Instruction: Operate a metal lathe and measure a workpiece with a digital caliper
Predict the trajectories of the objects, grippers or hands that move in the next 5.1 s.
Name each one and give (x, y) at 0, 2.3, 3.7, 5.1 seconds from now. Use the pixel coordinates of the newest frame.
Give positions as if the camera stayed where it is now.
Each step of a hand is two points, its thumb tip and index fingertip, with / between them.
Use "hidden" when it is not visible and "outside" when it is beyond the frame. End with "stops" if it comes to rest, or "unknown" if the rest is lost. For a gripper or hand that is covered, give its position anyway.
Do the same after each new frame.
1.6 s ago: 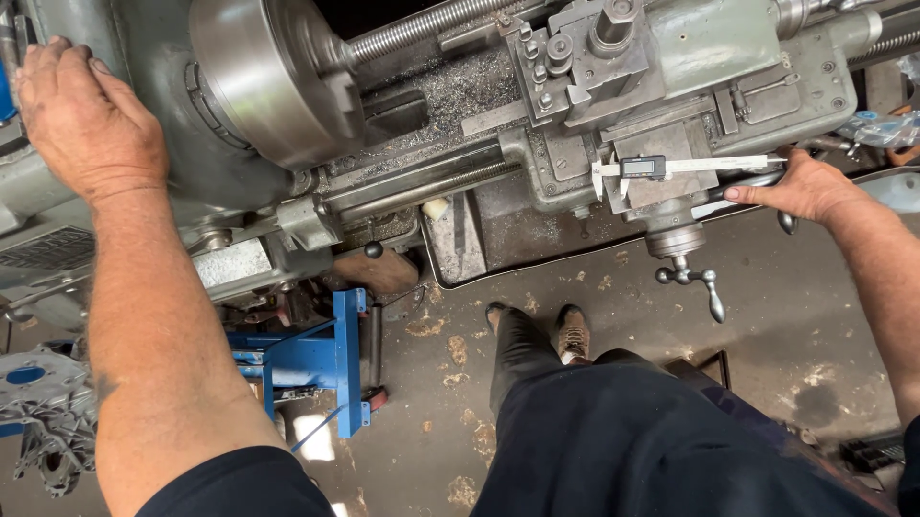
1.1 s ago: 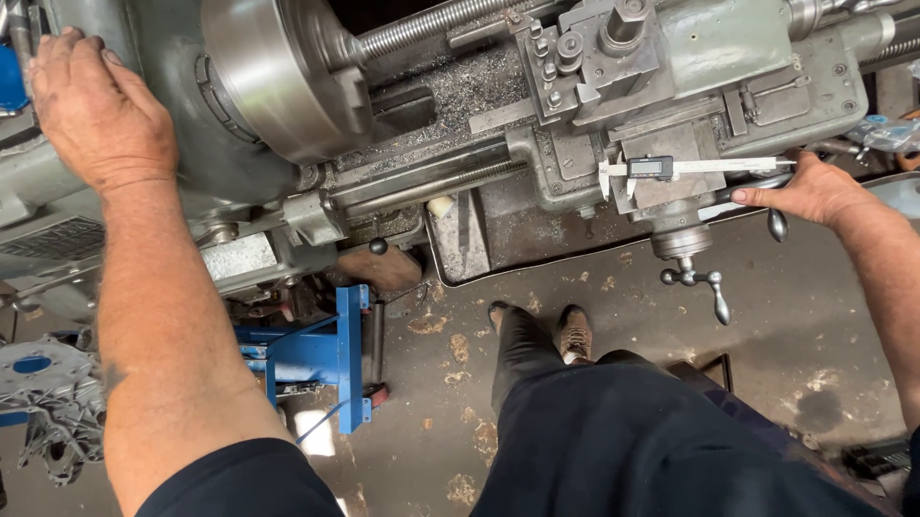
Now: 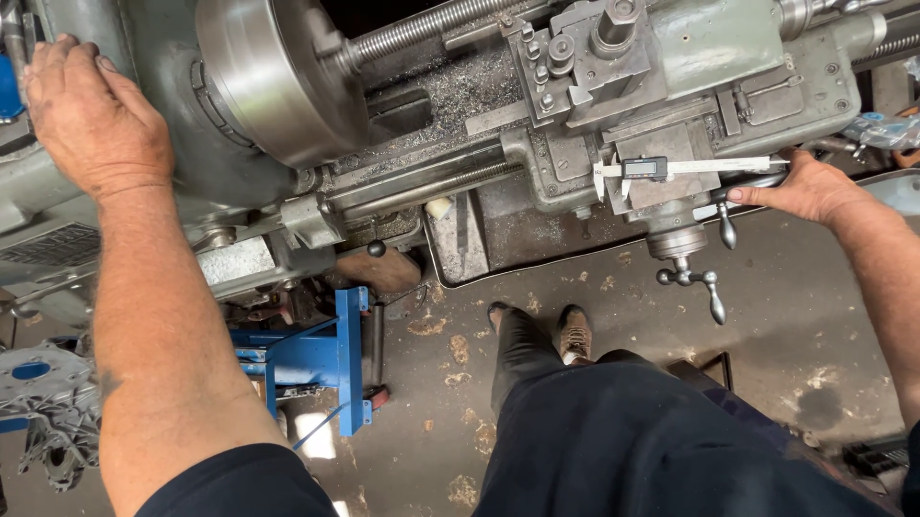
carriage handwheel: (750, 185) hidden (749, 209) (707, 216)
metal gearbox lever with ball knob: (23, 309) (0, 321) outside outside
left hand: (103, 67)/(89, 44) (43, 309)/(79, 292) (133, 249)/(125, 233) unknown
right hand: (730, 192)/(789, 156) (615, 256)/(618, 248) (602, 368)/(615, 357) (710, 203)/(746, 200)

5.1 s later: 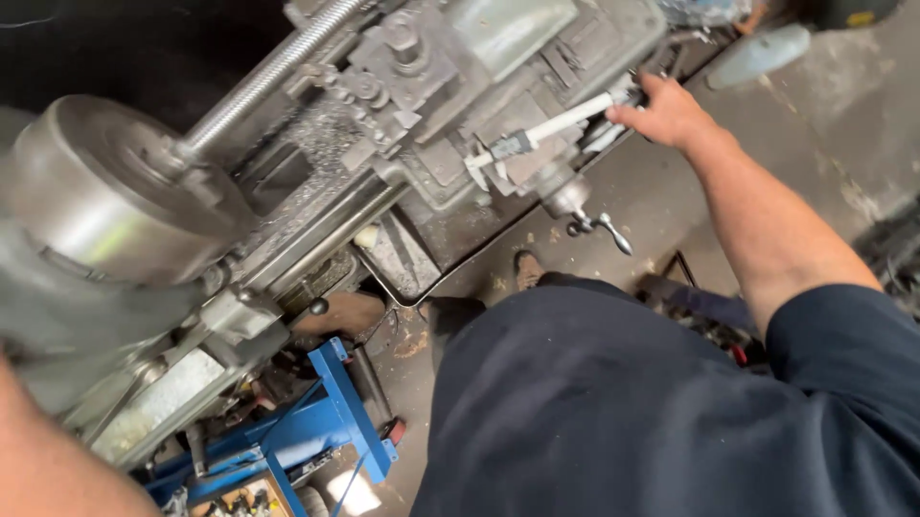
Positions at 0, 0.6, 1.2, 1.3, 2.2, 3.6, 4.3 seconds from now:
right hand: (612, 111)/(641, 96) (610, 130)/(637, 84) (615, 123)/(645, 83) (613, 123)/(642, 81) (605, 129)/(636, 85) stops

